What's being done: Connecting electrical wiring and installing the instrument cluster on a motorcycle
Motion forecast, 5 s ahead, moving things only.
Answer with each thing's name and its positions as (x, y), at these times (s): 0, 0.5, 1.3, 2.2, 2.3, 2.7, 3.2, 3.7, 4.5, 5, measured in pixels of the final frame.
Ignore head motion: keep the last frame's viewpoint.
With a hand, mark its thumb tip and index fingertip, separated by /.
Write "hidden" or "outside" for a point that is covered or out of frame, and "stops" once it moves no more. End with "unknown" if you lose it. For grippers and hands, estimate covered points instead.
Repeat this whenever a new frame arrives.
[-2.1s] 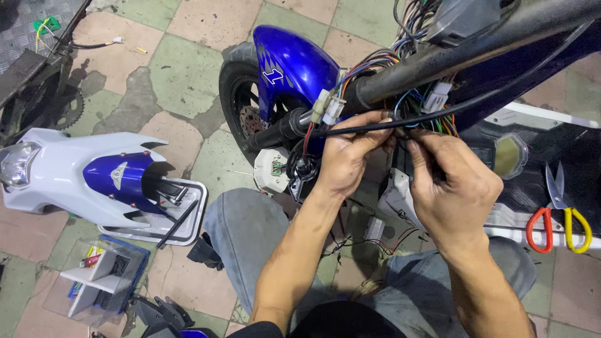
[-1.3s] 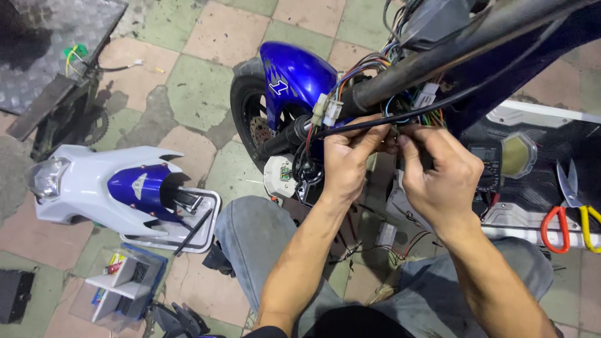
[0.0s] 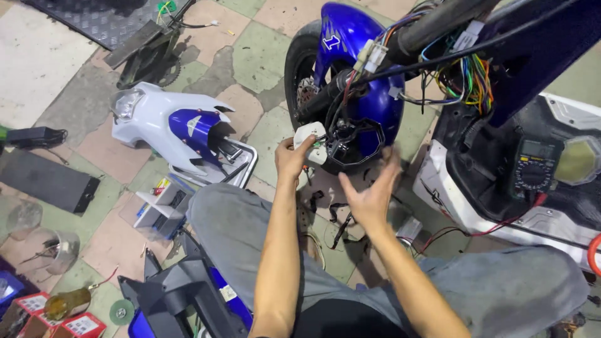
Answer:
white instrument cluster with blue dial: (311, 143) (341, 198) (416, 210) (419, 213) (424, 202) (410, 185) (407, 197) (351, 202) (339, 200) (316, 170)
black cluster bezel with ignition switch and keys: (355, 143) hidden hidden (330, 186) (322, 182) (326, 181) (325, 139) (332, 140) stops
left hand: (315, 137)/(297, 140) (323, 229)/(311, 173) (398, 195)/(390, 183) (323, 208)/(315, 148) (307, 197)/(316, 149) (312, 203)/(321, 150) (323, 169)/(305, 117) (302, 176)/(275, 142) (291, 199)/(314, 173) (268, 163)/(301, 135)
right hand: (341, 172)/(393, 146) (349, 199)/(361, 185) (400, 221)/(403, 178) (409, 250)/(405, 178) (420, 240)/(413, 172) (461, 168)/(398, 147) (450, 185)/(399, 168) (387, 202)/(349, 180) (376, 205)/(348, 185) (313, 254)/(311, 253)

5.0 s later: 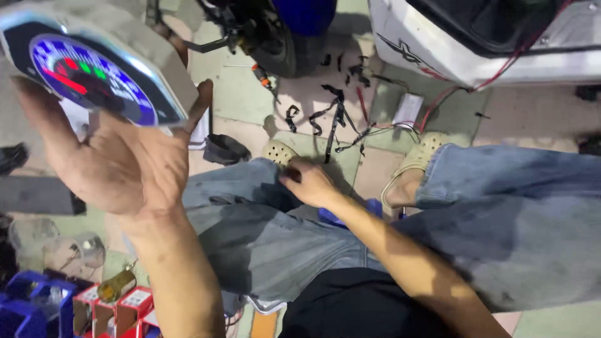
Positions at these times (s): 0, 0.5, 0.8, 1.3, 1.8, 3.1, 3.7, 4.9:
white instrument cluster with blue dial: (99, 68) (155, 88) (215, 78) (177, 81) (149, 60) (65, 27) outside (131, 48)
black cluster bezel with ignition switch and keys: (202, 23) hidden hidden hidden hidden outside outside outside
left hand: (19, 88)/(95, 16) (90, 96)/(114, 64) (148, 82)/(186, 41) (109, 62)/(152, 58) (75, 53)/(109, 42) outside outside (62, 59)/(92, 49)
right hand: (285, 175)/(286, 174) (395, 187)/(421, 170) (387, 165)/(396, 156) (329, 121)/(331, 108) (234, 162)/(236, 151) (228, 22)/(209, 27) (219, 38)/(209, 39) (434, 83)/(359, 3)

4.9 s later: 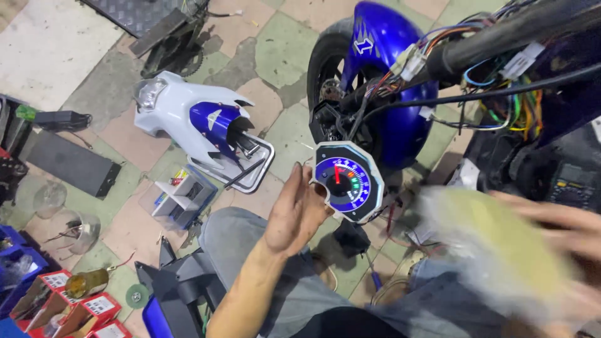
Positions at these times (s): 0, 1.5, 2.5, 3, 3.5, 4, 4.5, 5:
white instrument cluster with blue dial: (348, 181) (329, 172) (346, 161) stops
black cluster bezel with ignition switch and keys: (331, 120) (331, 120) (331, 120) (331, 120) (331, 120) (339, 123) (349, 119) (361, 132)
clear cluster cover with yellowish film: (493, 249) (423, 194) (410, 213) (412, 214) (400, 239) (429, 210) (396, 191) hidden
left hand: (300, 164)/(325, 170) (291, 159)/(320, 152) (358, 211)/(353, 181) (356, 219)/(367, 211) (325, 198)/(331, 161) (322, 131)/(322, 122) (328, 109)/(316, 106) (375, 80)/(373, 55)
right hand: (530, 295)/(493, 232) (437, 188)/(457, 189) (430, 209)/(438, 198) (429, 213)/(435, 201) (392, 228)/(395, 219) (419, 182)/(394, 187) (377, 133)/(376, 126) (373, 124)/(378, 116)

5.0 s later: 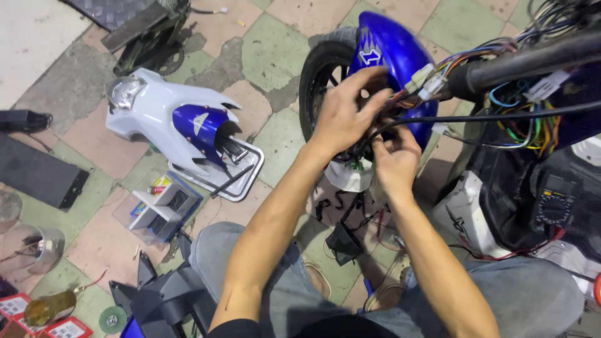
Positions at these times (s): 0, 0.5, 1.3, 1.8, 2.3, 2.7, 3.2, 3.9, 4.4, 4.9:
white instrument cluster with blue dial: (349, 175) (349, 175) (349, 175) (349, 175) (349, 175) (349, 175) (349, 175) (349, 175) (335, 180) (285, 243)
black cluster bezel with ignition switch and keys: (362, 143) (360, 148) (360, 148) (360, 148) (360, 148) (360, 148) (360, 148) (360, 148) (350, 156) (298, 203)
clear cluster cover with yellowish film: hidden hidden (505, 87) (499, 92) (497, 95) (541, 124) hidden hidden hidden (367, 273)
multicolored wiring harness with connectors: (512, 113) (428, 88) (433, 84) (439, 95) (437, 94) (441, 79) (444, 84) (444, 83) (449, 82) (529, 133)
left hand: (387, 95)/(386, 70) (407, 94)/(410, 73) (400, 83)/(407, 64) (399, 103)/(403, 90) (385, 115)/(392, 101) (430, 103)/(420, 76) (434, 79)/(423, 97) (414, 90)/(400, 98) (383, 111)/(368, 125) (304, 195)/(294, 203)
right hand: (374, 135)/(379, 128) (422, 76)/(417, 54) (411, 60)/(430, 71) (412, 75)/(437, 74) (419, 69)/(435, 68) (456, 72)/(461, 63) (466, 73)/(442, 71) (471, 74)/(448, 66) (477, 73)/(447, 61) (332, 223)/(318, 233)

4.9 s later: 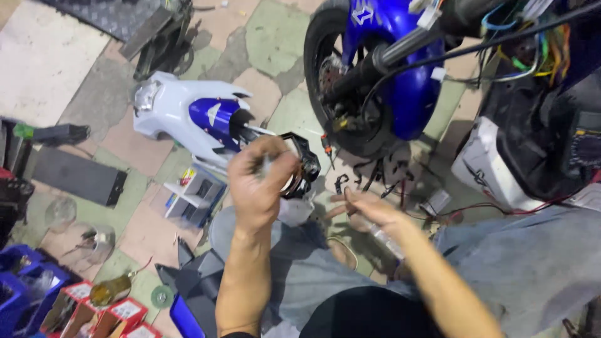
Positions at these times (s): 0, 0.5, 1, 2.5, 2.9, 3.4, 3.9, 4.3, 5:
white instrument cluster with blue dial: (293, 208) (326, 260) (348, 271) (479, 222) (390, 233) (395, 234) (424, 190) (411, 181) (354, 192)
black cluster bezel with ignition switch and keys: (299, 167) (300, 243) (312, 268) (333, 201) (364, 225) (379, 229) (354, 223) (374, 247) (383, 284)
clear cluster cover with yellowish film: (383, 237) (366, 269) hidden hidden hidden hidden hidden (413, 240) (372, 227)
left hand: (298, 153)/(291, 164) (228, 316)/(239, 313) outside (321, 226)/(327, 196) (361, 252)/(359, 202) (371, 257)/(379, 207) (362, 251)/(350, 202) (369, 275)/(374, 232) (369, 309)/(381, 279)
right hand: (343, 191)/(332, 203) (338, 252)/(318, 233) (351, 288)/(329, 245) (476, 257)/(492, 223) (423, 251)/(404, 245) (430, 245)/(408, 240) (420, 209)/(427, 180) (408, 196)/(427, 181) (354, 208)/(359, 183)

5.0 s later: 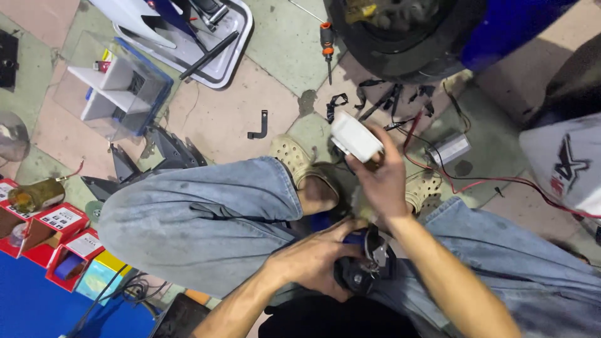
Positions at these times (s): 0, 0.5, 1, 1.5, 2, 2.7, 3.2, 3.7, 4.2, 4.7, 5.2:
white instrument cluster with blue dial: (356, 138) (355, 88) (380, 87) stops
black cluster bezel with ignition switch and keys: (364, 263) (343, 236) (355, 235) (397, 258) (373, 250) (381, 244) (408, 243) (449, 273) (448, 262) (446, 249) (459, 261)
clear cluster cover with yellowish film: (369, 191) (328, 176) (333, 172) (382, 176) (466, 184) (585, 241) (493, 247) (415, 251) (430, 230) (417, 226) (427, 239)
left hand: (341, 300)/(365, 262) (337, 281)/(348, 229) (354, 271)/(355, 222) (381, 294)/(385, 252) (373, 242)/(400, 222) (371, 295)/(388, 190) (404, 294)/(402, 195) (434, 307)/(453, 232) (447, 300)/(441, 202) (442, 304)/(445, 209) (446, 303)/(454, 222)
right hand: (350, 157)/(367, 123) (364, 109)/(360, 79) (387, 116)/(420, 83) (435, 184)/(395, 161) (490, 202)/(460, 162) (574, 254)/outside (430, 270)/(414, 232) (438, 268)/(420, 251) (475, 223)/(432, 201) (453, 212)/(417, 198) (468, 245)/(424, 201)

